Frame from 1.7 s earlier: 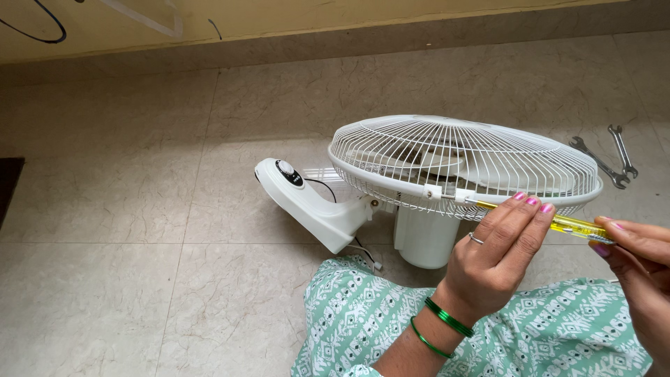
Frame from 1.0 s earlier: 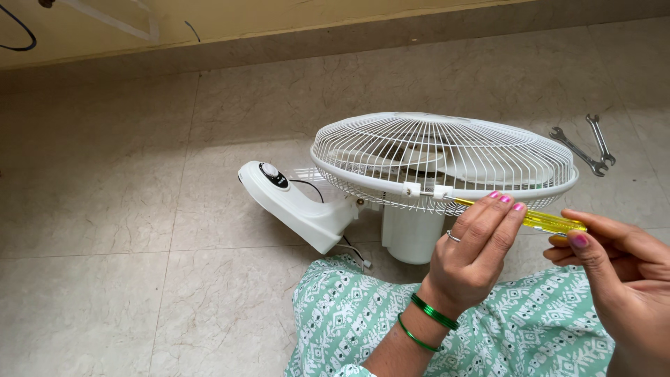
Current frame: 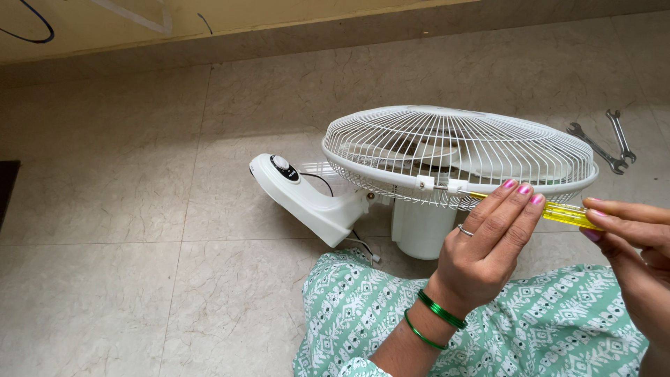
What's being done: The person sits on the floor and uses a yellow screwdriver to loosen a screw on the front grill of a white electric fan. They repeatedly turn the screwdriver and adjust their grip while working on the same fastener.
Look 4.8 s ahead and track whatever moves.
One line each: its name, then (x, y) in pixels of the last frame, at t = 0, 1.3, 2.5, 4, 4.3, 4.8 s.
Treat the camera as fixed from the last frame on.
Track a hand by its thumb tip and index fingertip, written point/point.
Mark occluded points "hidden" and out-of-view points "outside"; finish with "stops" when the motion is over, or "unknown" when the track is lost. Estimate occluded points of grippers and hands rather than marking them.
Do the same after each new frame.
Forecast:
yellow screwdriver: (545, 210) (562, 212) (523, 232) (504, 216) (501, 214) (499, 212)
left hand: (522, 218)/(544, 197) (492, 230)/(452, 205) (434, 205)/(439, 194) (465, 228)/(491, 212) (481, 232)/(493, 207) (501, 244)/(488, 205)
right hand: (598, 230)/(597, 218) (608, 228)/(613, 203) (555, 255)/(568, 230) (536, 230)/(544, 216) (530, 224)/(532, 222) (534, 229)/(529, 225)

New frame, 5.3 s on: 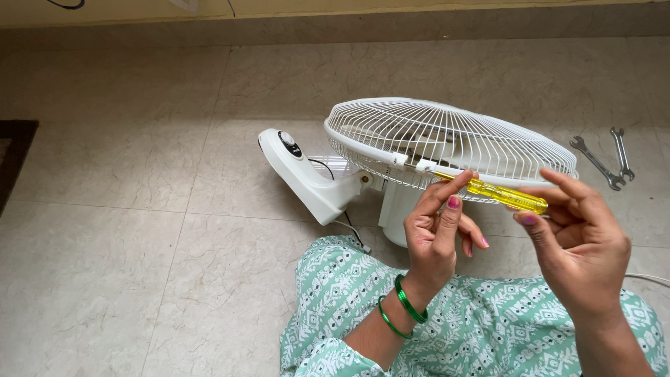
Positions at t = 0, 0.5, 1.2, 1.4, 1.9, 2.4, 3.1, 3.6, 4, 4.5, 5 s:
left hand: (452, 202)/(469, 178) (450, 205)/(458, 172) (451, 212)/(479, 180) (440, 207)/(478, 180) (420, 205)/(480, 178) (429, 208)/(476, 175) (420, 206)/(483, 175) (419, 207)/(483, 177) (418, 208)/(484, 178) (416, 203)/(474, 172) (422, 204)/(486, 178)
right hand: (524, 214)/(540, 178) (539, 204)/(541, 182) (535, 210)/(540, 199) (529, 206)/(535, 199) (542, 206)/(538, 195) (539, 209)/(547, 183) (528, 216)/(539, 202) (553, 213)/(541, 202) (543, 209)/(538, 196) (536, 205)/(543, 185) (535, 211)/(535, 202)

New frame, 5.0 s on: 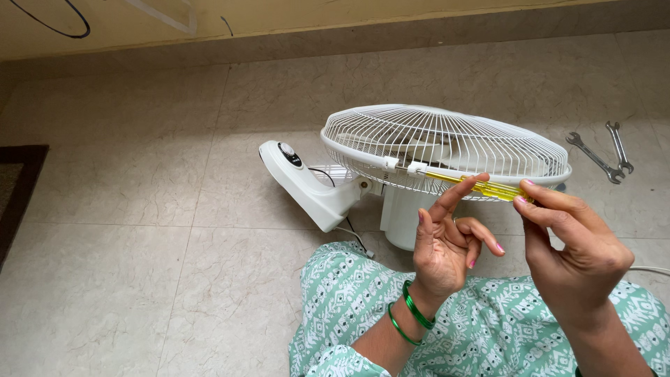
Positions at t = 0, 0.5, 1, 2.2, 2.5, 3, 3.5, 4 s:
left hand: (415, 208)/(475, 179) (411, 205)/(473, 179) (412, 207)/(475, 181) (415, 206)/(475, 185) (414, 207)/(474, 183) (413, 209)/(475, 180) (425, 214)/(471, 180) (402, 182)/(392, 165)
right hand: (524, 209)/(523, 200) (518, 217)/(537, 188) (521, 204)/(516, 198) (503, 219)/(506, 204) (536, 220)/(529, 200) (519, 214)/(522, 197) (524, 208)/(531, 187) (526, 205)/(529, 196)

